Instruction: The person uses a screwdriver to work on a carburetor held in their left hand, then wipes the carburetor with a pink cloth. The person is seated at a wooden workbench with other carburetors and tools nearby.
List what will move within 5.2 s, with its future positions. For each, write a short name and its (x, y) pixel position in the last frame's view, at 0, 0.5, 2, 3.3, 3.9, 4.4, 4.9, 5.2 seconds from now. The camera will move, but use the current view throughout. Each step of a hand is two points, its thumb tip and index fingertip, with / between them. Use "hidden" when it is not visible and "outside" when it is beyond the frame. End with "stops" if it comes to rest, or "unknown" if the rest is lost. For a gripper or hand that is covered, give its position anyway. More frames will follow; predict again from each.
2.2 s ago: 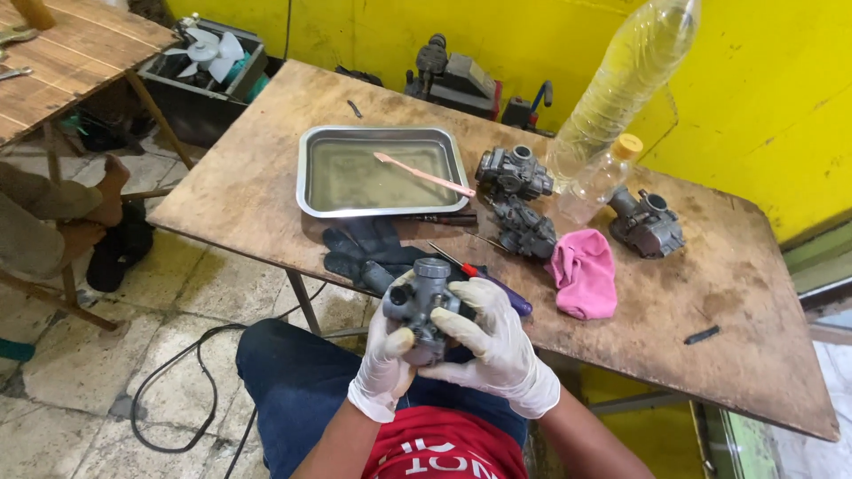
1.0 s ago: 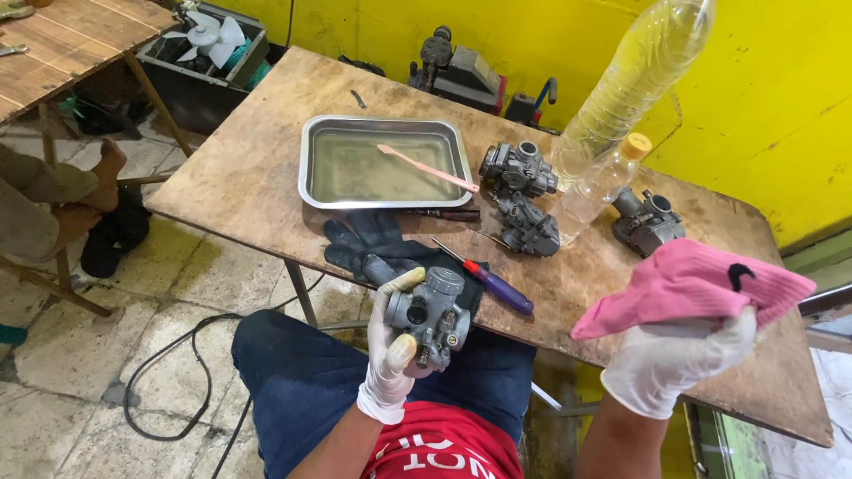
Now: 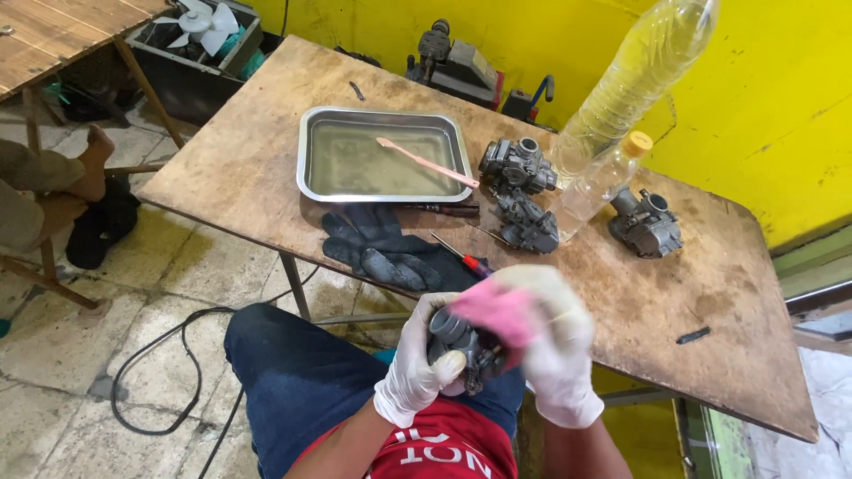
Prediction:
grey metal carburetor: (463, 349) (474, 345) (427, 289) (432, 276) (410, 265) stops
pink cloth: (495, 311) (548, 306) (473, 322) (468, 279) (503, 159) (474, 133) (403, 253) (384, 279)
left hand: (462, 355)/(463, 305) (464, 348)/(472, 309) (387, 275)/(408, 256) (387, 248)/(391, 215) (362, 240)/(363, 219) (357, 238)/(359, 221) (368, 240)/(377, 223) (391, 241)/(394, 229)
right hand: (494, 307)/(483, 313) (570, 296)/(532, 293) (485, 318)/(483, 299) (491, 246)/(456, 249) (587, 72)/(524, 67) (543, 68)/(539, 23) (447, 215)/(440, 195) (384, 288)/(363, 259)

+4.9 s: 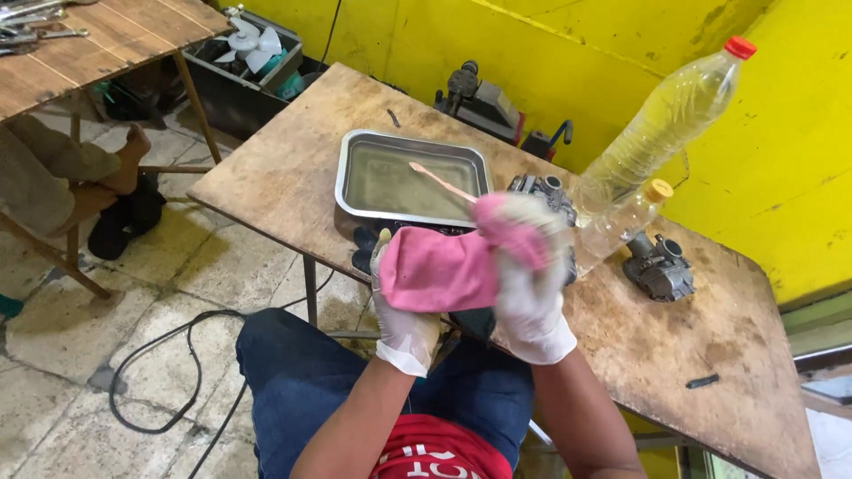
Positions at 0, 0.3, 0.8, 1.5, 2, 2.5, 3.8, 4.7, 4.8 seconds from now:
grey metal carburetor: (438, 281) (440, 281) (442, 282) (437, 282) (440, 287) (445, 294) (458, 292) (475, 317) (478, 318)
pink cloth: (455, 263) (428, 287) (483, 256) (479, 278) (501, 330) (491, 364) (479, 307) (503, 285) (503, 287)
left hand: (403, 253)/(410, 239) (424, 257)/(426, 246) (423, 266)/(400, 241) (395, 265)/(396, 242) (408, 291)/(399, 254) (437, 319)/(430, 283) (436, 312)/(443, 266) (452, 324)/(468, 283) (450, 322)/(471, 287)
right hand: (491, 235)/(485, 217) (421, 298)/(405, 269) (496, 244)/(499, 217) (470, 313)/(486, 266) (507, 376)/(522, 307) (468, 355)/(474, 370) (453, 331)/(473, 293) (498, 321)/(502, 277) (496, 320)/(493, 286)

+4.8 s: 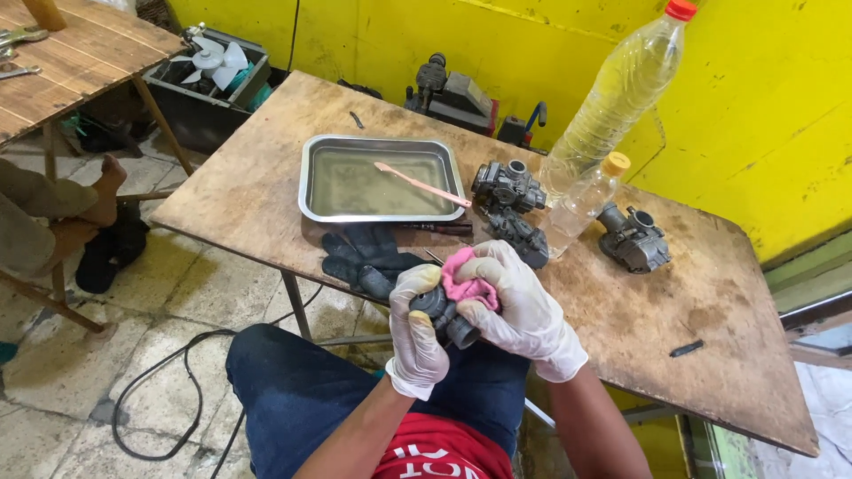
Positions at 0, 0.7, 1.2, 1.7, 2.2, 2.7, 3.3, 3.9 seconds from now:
grey metal carburetor: (441, 313) (421, 298) (435, 295) (436, 302) (450, 308) (489, 294) (454, 306) (436, 294)
pink cloth: (466, 278) (454, 295) (459, 314) (470, 302) (491, 319) (488, 347) (486, 315) (500, 298)
left hand: (411, 319)/(432, 282) (395, 306)/(418, 270) (412, 299)/(438, 264) (402, 289)/(429, 265) (410, 283)/(437, 263) (399, 285)/(410, 234) (407, 277)/(436, 242) (391, 265)/(434, 253)
right hand: (460, 312)/(457, 279) (434, 321)/(439, 290) (444, 327)/(445, 320) (470, 304)/(458, 312) (442, 342)/(486, 300) (537, 283)/(492, 261) (516, 295)/(476, 261) (555, 275)/(507, 251)

